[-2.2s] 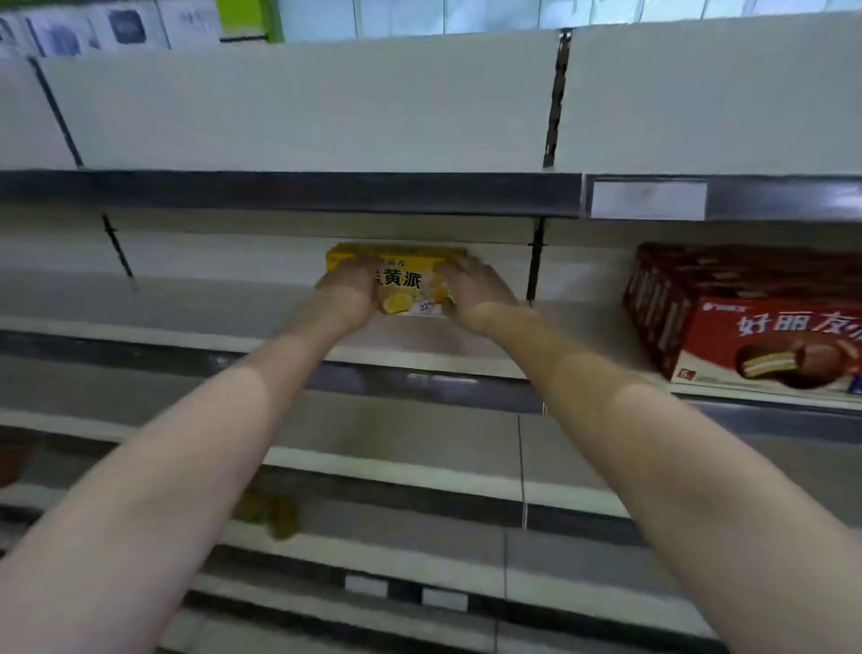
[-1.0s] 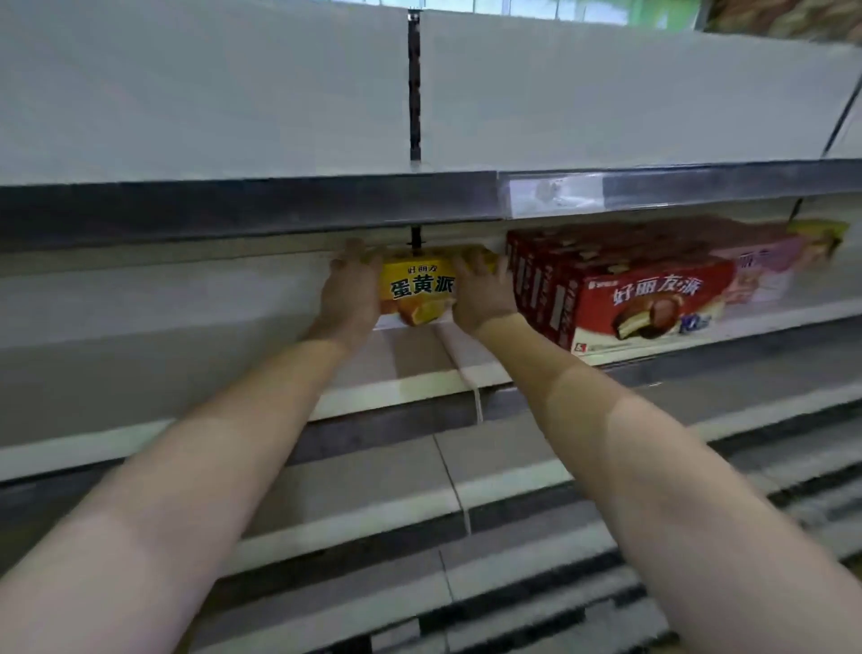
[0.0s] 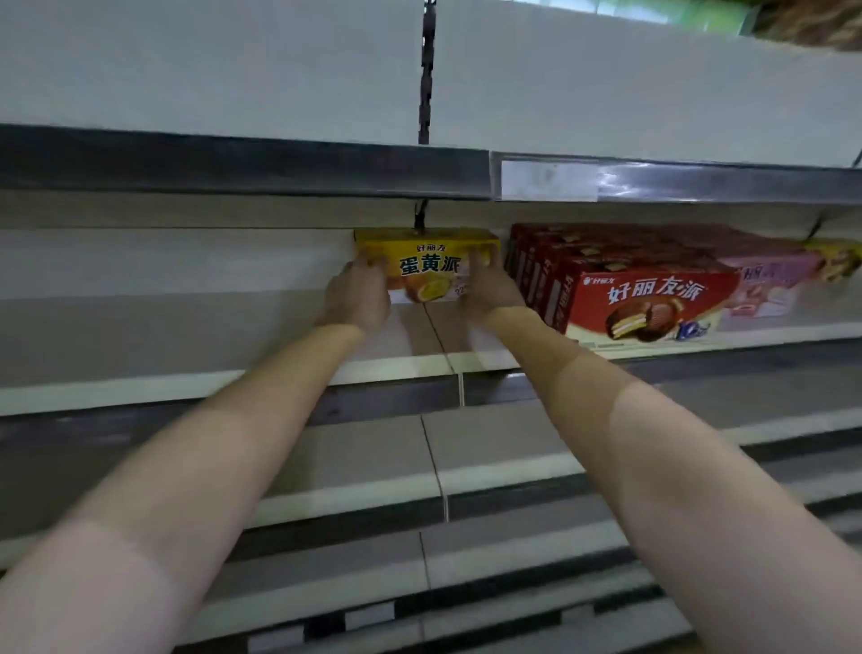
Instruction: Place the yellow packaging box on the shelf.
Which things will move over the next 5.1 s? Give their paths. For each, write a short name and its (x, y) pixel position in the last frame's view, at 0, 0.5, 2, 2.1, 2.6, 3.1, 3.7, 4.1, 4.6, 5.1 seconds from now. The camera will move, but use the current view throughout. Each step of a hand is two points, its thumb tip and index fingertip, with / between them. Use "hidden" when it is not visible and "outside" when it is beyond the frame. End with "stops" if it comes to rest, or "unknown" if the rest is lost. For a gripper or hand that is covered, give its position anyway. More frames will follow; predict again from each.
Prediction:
left hand: (377, 290)/(381, 267) (540, 352)/(537, 353) unknown
right hand: (470, 295)/(470, 248) (595, 385)/(588, 386) unknown

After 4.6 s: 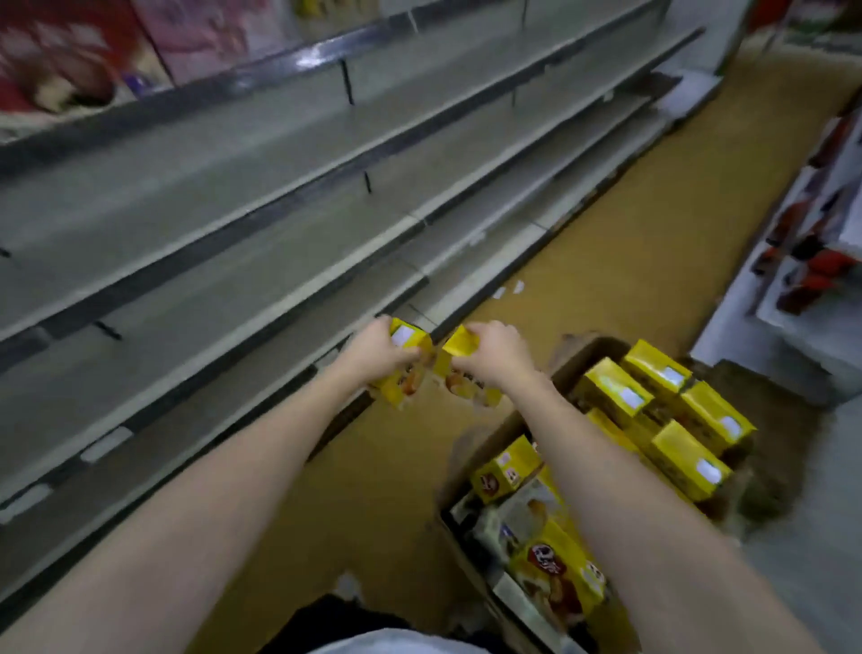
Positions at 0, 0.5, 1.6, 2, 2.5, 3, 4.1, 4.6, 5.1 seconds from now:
small yellow egg-yolk pie box: (403, 361) (119, 390) outside outside outside outside outside outside outside
small yellow egg-yolk pie box: (466, 364) (173, 375) outside outside outside outside outside outside outside
left hand: (422, 354)/(395, 341) (126, 374)/(94, 371) outside outside outside outside outside outside outside
right hand: (455, 361)/(466, 332) (137, 370)/(171, 336) outside outside outside outside outside outside outside

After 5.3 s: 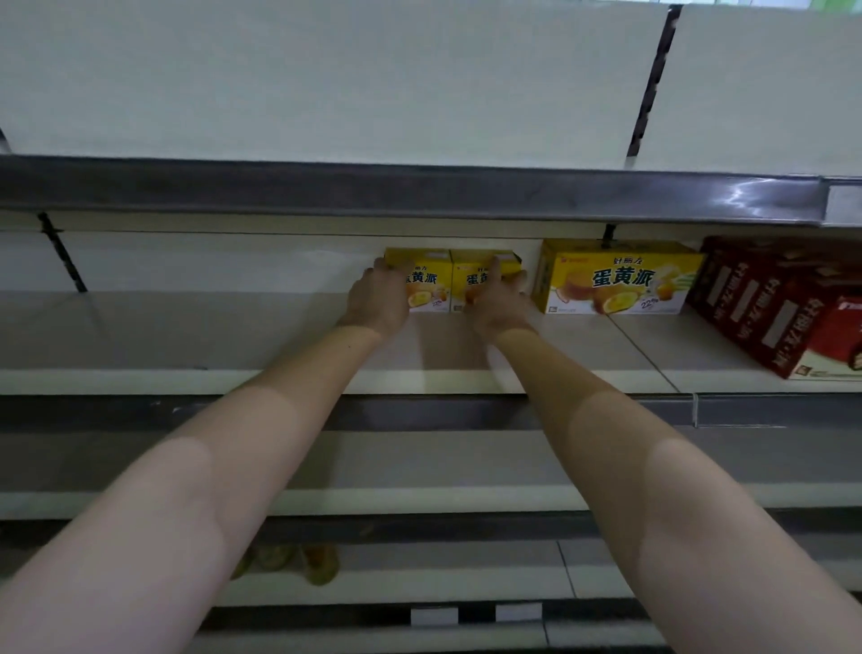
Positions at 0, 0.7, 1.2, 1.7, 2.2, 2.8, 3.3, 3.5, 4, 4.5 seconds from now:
left hand: (396, 294)/(406, 267) (468, 317)/(479, 312) (710, 426)/(705, 433) outside unknown
right hand: (473, 303)/(498, 257) (517, 320)/(521, 301) (787, 455)/(774, 441) outside unknown

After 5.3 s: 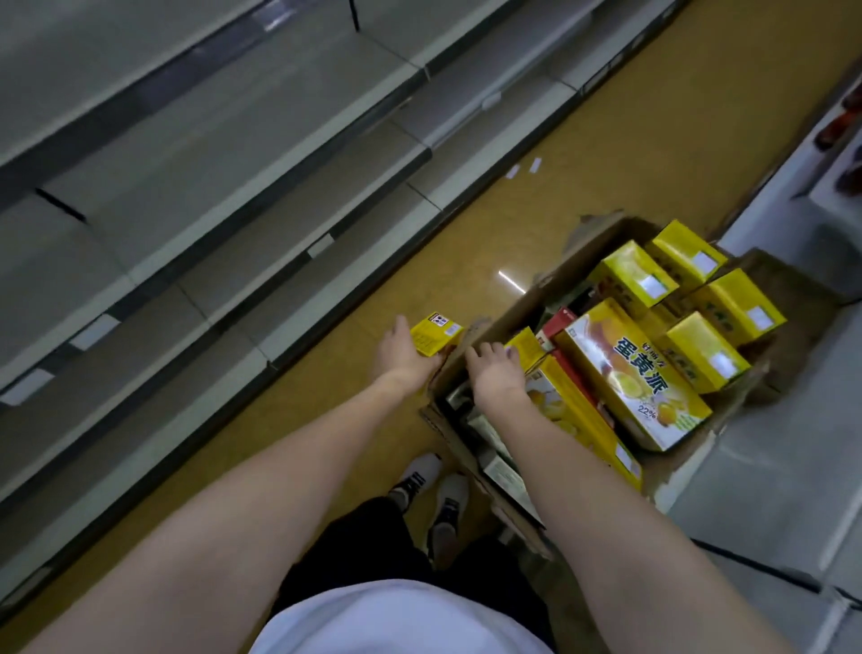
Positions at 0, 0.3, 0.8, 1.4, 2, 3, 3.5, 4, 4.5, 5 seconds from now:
small yellow Q cake box: (434, 336) (432, 335) (432, 336) (425, 337) (310, 322) outside outside outside outside outside
small yellow Q cake box: (523, 353) (517, 351) (512, 365) (499, 359) (373, 301) outside outside outside outside outside
left hand: (444, 355)/(406, 328) (440, 356)/(403, 327) (439, 359)/(406, 334) (430, 355)/(393, 325) (306, 331)/(282, 334) outside outside outside outside outside
right hand: (479, 390)/(474, 355) (486, 362)/(480, 336) (485, 360)/(505, 333) (484, 331)/(518, 306) (360, 304)/(402, 274) outside outside outside outside outside

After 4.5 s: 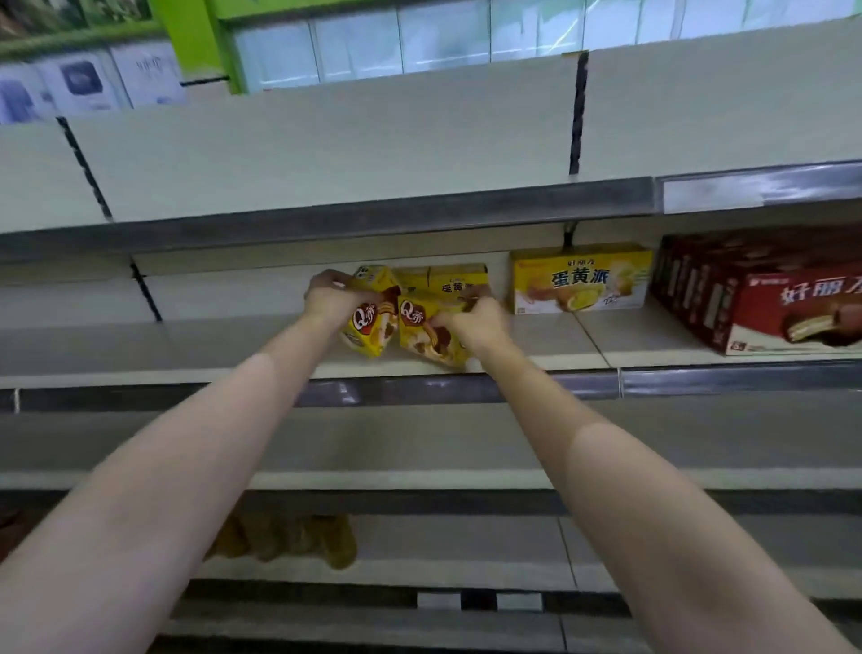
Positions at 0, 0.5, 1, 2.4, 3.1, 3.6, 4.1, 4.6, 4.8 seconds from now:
small yellow Q cake box: (369, 313) (304, 336) (282, 330) (858, 331) outside outside outside outside outside
small yellow Q cake box: (435, 328) (370, 328) (346, 325) outside outside outside outside outside outside
left hand: (387, 296)/(355, 285) (328, 322)/(317, 299) (311, 321)/(294, 302) outside outside outside outside outside outside
right hand: (429, 322)/(457, 299) (362, 325)/(393, 296) (355, 327)/(384, 295) outside outside outside outside outside outside

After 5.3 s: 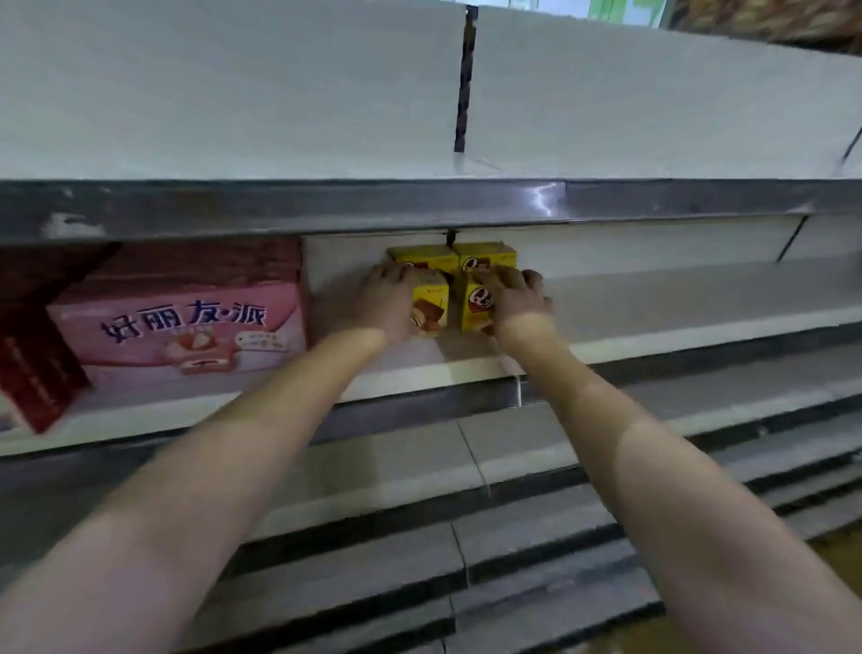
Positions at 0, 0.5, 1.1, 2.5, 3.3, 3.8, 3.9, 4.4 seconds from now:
small yellow Q cake box: (419, 303) (440, 290) (459, 293) (475, 323) hidden hidden hidden hidden
small yellow Q cake box: (488, 301) (489, 287) (502, 286) (511, 331) hidden hidden hidden hidden
left hand: (421, 326)/(408, 268) (430, 306)/(428, 256) (439, 309)/(438, 258) outside outside unknown
right hand: (485, 327)/(481, 271) (478, 303)/(483, 264) (488, 299)/(480, 262) outside outside unknown

